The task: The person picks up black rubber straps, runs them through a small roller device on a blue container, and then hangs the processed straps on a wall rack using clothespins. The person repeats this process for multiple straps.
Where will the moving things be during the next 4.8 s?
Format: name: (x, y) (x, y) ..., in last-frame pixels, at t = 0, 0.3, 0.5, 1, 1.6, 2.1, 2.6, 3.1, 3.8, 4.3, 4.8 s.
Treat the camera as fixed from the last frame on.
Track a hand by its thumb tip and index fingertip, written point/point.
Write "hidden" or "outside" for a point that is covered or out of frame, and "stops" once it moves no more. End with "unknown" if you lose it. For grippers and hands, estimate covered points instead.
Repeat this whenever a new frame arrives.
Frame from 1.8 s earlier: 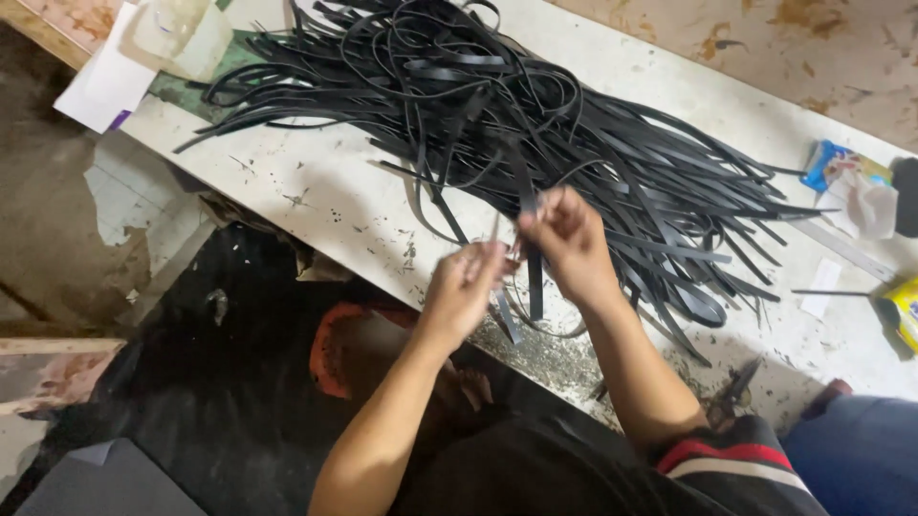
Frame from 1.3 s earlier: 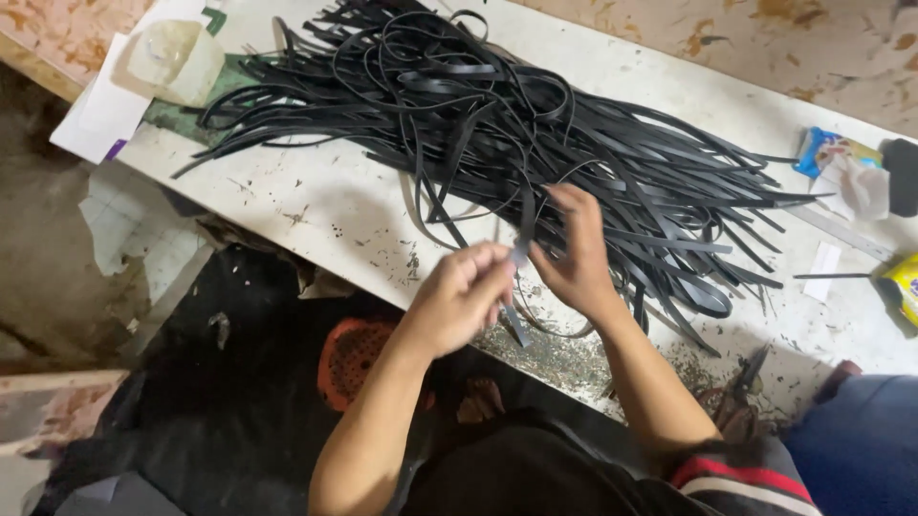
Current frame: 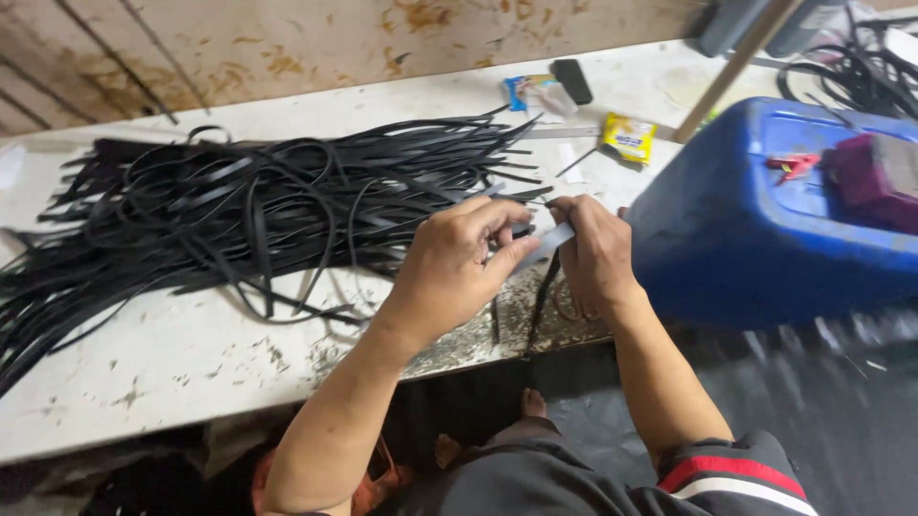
black rubber strap: (551, 244) (646, 236) (707, 221) (785, 173) (883, 160) outside outside outside outside outside (917, 153)
left hand: (532, 243)/(530, 221) (670, 263)/(666, 201) (742, 224)/(754, 185) (773, 168)/(794, 109) (872, 141)/(856, 129) outside outside outside outside outside (901, 144)/(899, 137)
right hand: (565, 212)/(553, 212) (661, 218)/(645, 212) (707, 223)/(708, 227) (809, 235)/(808, 234) outside/(893, 210) outside outside outside outside outside outside

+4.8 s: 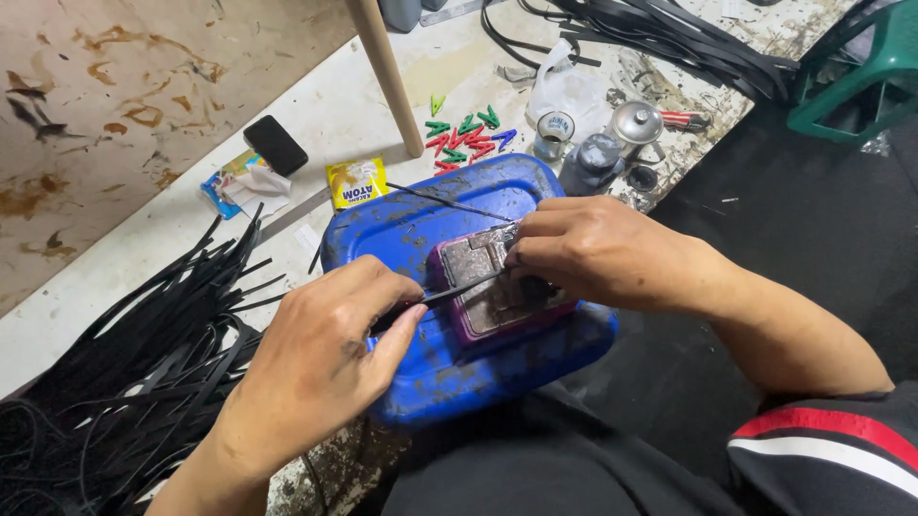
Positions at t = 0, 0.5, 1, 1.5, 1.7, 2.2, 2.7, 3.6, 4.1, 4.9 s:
black rubber strap: (465, 287) (492, 275) (519, 259) (528, 261) (531, 258) (530, 259) (527, 259) (528, 262) stops
left hand: (422, 313)/(418, 303) (454, 293)/(448, 286) (483, 280)/(467, 286) (503, 280)/(491, 280) (505, 282)/(499, 281) (507, 272)/(505, 277) (516, 272)/(510, 275) (515, 273)/(507, 277) stops
right hand: (535, 258)/(545, 271) (553, 249)/(555, 259) (573, 238)/(559, 242) (567, 248)/(556, 245) (568, 243)/(554, 245) (558, 256)/(545, 247) (549, 253)/(540, 255) (555, 255)/(543, 257) (560, 258)/(562, 267) (546, 260)/(551, 267)

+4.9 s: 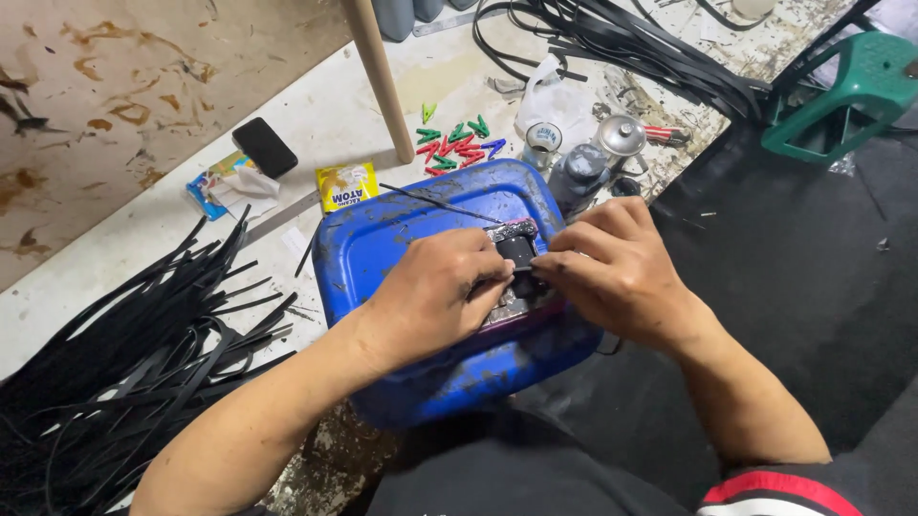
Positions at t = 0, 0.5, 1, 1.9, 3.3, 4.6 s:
black rubber strap: (522, 268) (530, 270) (543, 268) (542, 267) (524, 269) (527, 270)
right hand: (537, 262)/(542, 270) (554, 265)/(564, 271) (580, 261)/(590, 268) (572, 253)/(577, 255) (545, 269)/(540, 263) (544, 267)/(544, 261)

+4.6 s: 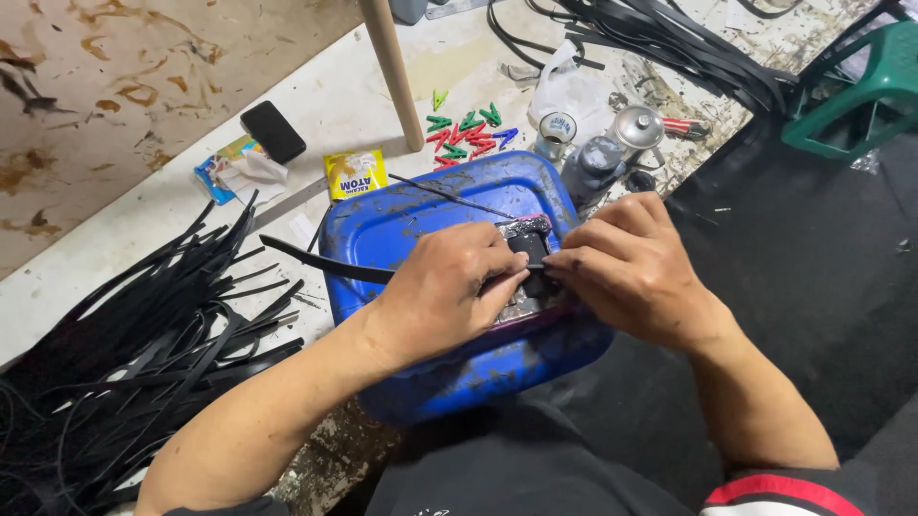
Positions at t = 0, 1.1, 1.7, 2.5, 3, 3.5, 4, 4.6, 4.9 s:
black rubber strap: (535, 267) (541, 262) (553, 262) (556, 263) (541, 263) (563, 258) (614, 244) (616, 239) (593, 243)
left hand: (524, 275)/(518, 271) (522, 272)/(524, 264) (522, 271)/(522, 266) (523, 273)/(519, 268) (522, 272)/(521, 266) (521, 275)/(515, 285) (569, 291)/(577, 255) (565, 288)/(570, 253) (559, 251)/(553, 249)
right hand: (553, 264)/(554, 257) (564, 264)/(564, 250) (584, 258)/(598, 257) (590, 256)/(602, 255) (562, 264)/(569, 253) (584, 238)/(585, 253) (636, 231)/(628, 245) (668, 217)/(666, 246) (661, 216)/(662, 249)

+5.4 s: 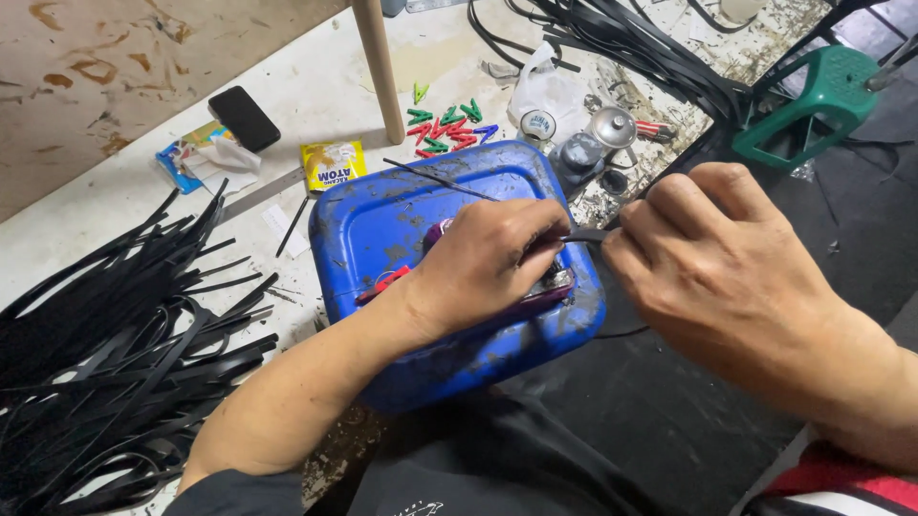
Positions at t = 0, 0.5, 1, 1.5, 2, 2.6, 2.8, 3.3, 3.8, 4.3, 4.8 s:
black rubber strap: (587, 235) (602, 240) (645, 251) (609, 340) (635, 451) outside outside outside outside outside outside
left hand: (551, 245)/(554, 242) (565, 245)/(568, 241) (592, 277)/(596, 261) (613, 383)/(599, 371) (650, 477)/(641, 499) outside outside outside outside outside outside
right hand: (645, 231)/(644, 250) (663, 245)/(663, 269) (687, 254)/(710, 284) (654, 368)/(656, 362) (657, 466)/(665, 468) outside outside outside outside outside outside

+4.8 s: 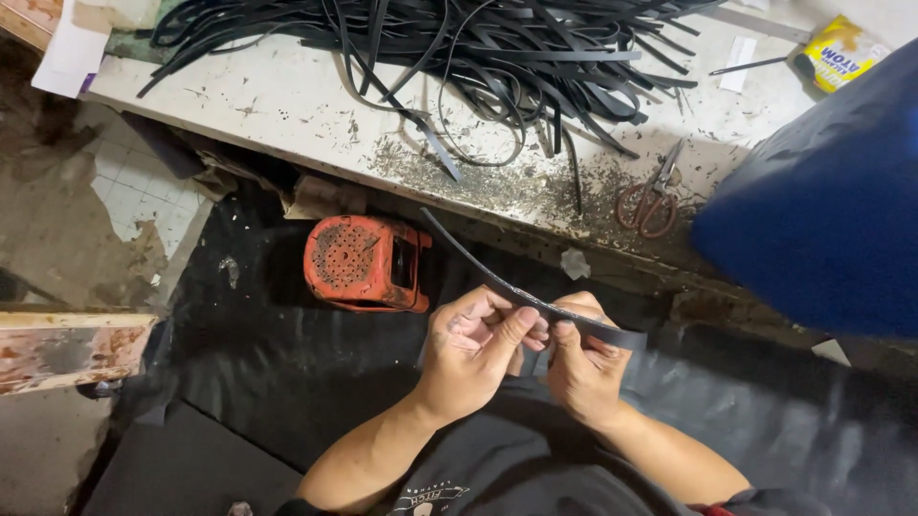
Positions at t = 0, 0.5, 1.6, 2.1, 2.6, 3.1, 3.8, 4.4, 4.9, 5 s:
black rubber strap: (534, 302) (501, 299) (473, 324) (499, 343) (533, 377) (536, 395) (467, 376) (449, 365) stops
left hand: (533, 315)/(536, 324) (466, 297)/(471, 304) (418, 329)/(420, 346) (473, 360)/(471, 375) (494, 395)/(499, 412) (486, 416)/(488, 437) (394, 397)/(399, 421) (343, 387)/(352, 413) (419, 381)/(425, 391) (397, 387)/(405, 402)
right hand: (563, 321)/(552, 317) (571, 314)/(557, 323) (557, 335)/(548, 326) (566, 340)/(560, 370) (594, 373)/(590, 396) (595, 389)/(587, 389) (541, 367)/(541, 390) (548, 356)/(547, 380) (501, 366)/(500, 377) (526, 361)/(519, 351)

